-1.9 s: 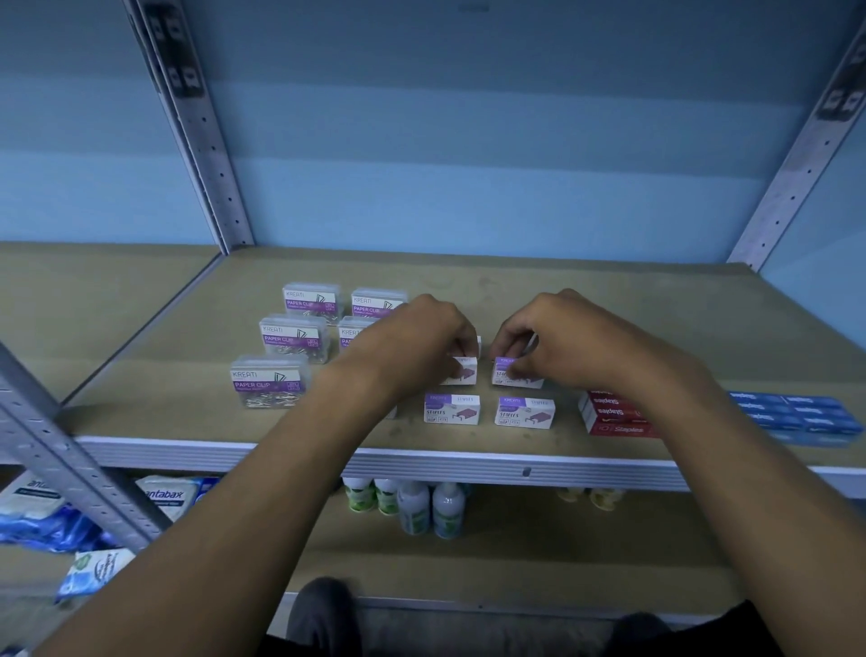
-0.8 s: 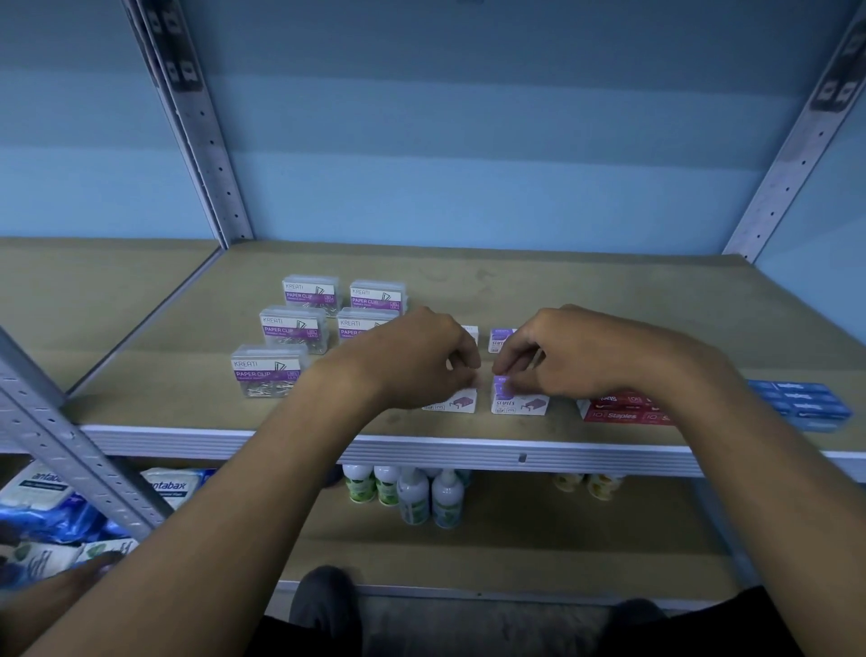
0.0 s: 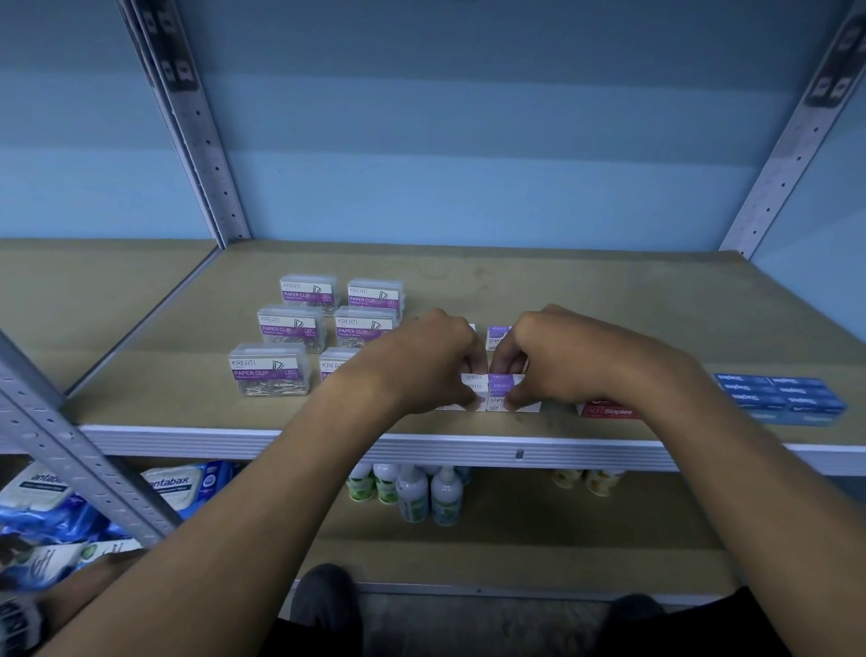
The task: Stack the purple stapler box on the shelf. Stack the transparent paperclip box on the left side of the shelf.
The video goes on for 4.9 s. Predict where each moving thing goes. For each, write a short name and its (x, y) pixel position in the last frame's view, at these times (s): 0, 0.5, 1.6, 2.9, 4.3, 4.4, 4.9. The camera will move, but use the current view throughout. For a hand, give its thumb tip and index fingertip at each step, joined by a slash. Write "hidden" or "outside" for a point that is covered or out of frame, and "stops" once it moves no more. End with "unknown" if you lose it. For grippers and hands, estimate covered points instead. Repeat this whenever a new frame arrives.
purple and white staple box: (471, 329) (471, 329) (464, 341) (469, 370) (461, 368) stops
purple and white staple box: (499, 336) (499, 336) (505, 342) (511, 369) stops
left hand: (480, 397)/(482, 370) (477, 334)/(485, 299) (467, 336)/(471, 330) (484, 405)/(480, 356) (453, 349)/(453, 288) (409, 326)/(411, 277) (310, 317)/(318, 289)
right hand: (502, 403)/(494, 384) (514, 327)/(500, 313) (503, 341)/(490, 335) (500, 409)/(483, 363) (464, 360)/(451, 310) (448, 342)/(435, 299) (378, 321)/(364, 283)

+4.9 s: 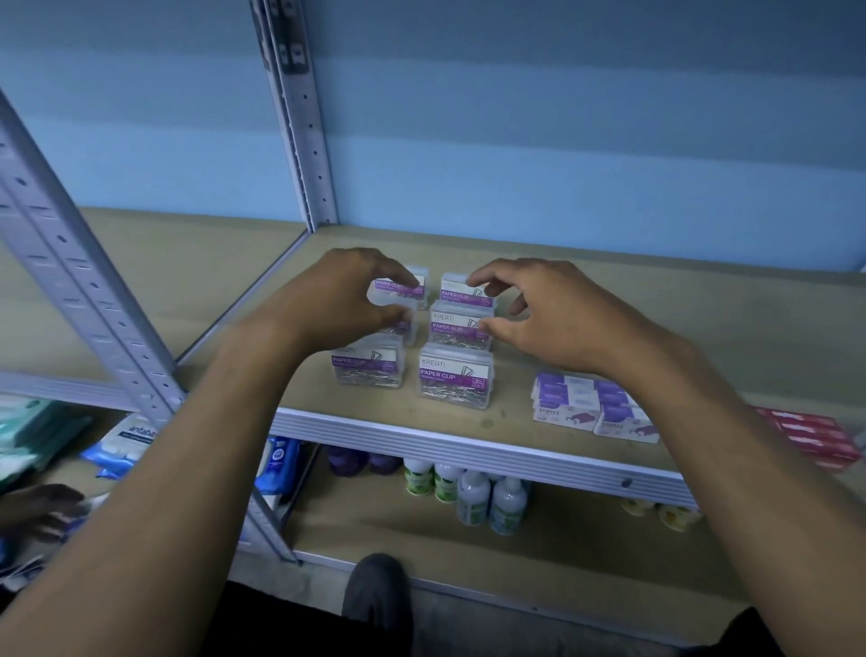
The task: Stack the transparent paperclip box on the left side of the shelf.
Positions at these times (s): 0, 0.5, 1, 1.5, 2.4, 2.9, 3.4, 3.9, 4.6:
transparent paperclip box: (396, 324) (388, 320) (382, 327) (377, 334) (391, 342) stops
transparent paperclip box: (460, 328) (456, 325) (461, 332) (459, 344) stops
transparent paperclip box: (401, 287) (401, 287) (401, 287) (401, 287) (401, 287) (401, 287) (403, 283) (408, 288) (403, 308)
transparent paperclip box: (467, 291) (467, 291) (467, 291) (467, 291) (467, 291) (467, 291) (468, 295) (468, 300) (469, 314)
left hand: (410, 310)/(418, 282) (391, 317)/(414, 291) (383, 321)/(412, 296) (409, 341)/(413, 313) (399, 386)/(415, 328) (435, 284)/(424, 286) (425, 295)/(422, 253) (418, 288)/(428, 267) (419, 301)/(431, 276)
right hand: (480, 321)/(468, 279) (463, 326)/(446, 294) (471, 327)/(450, 299) (443, 349)/(447, 309) (443, 389)/(439, 330) (455, 299)/(458, 267) (467, 299)/(461, 257) (475, 298)/(453, 274) (478, 307)/(453, 280)

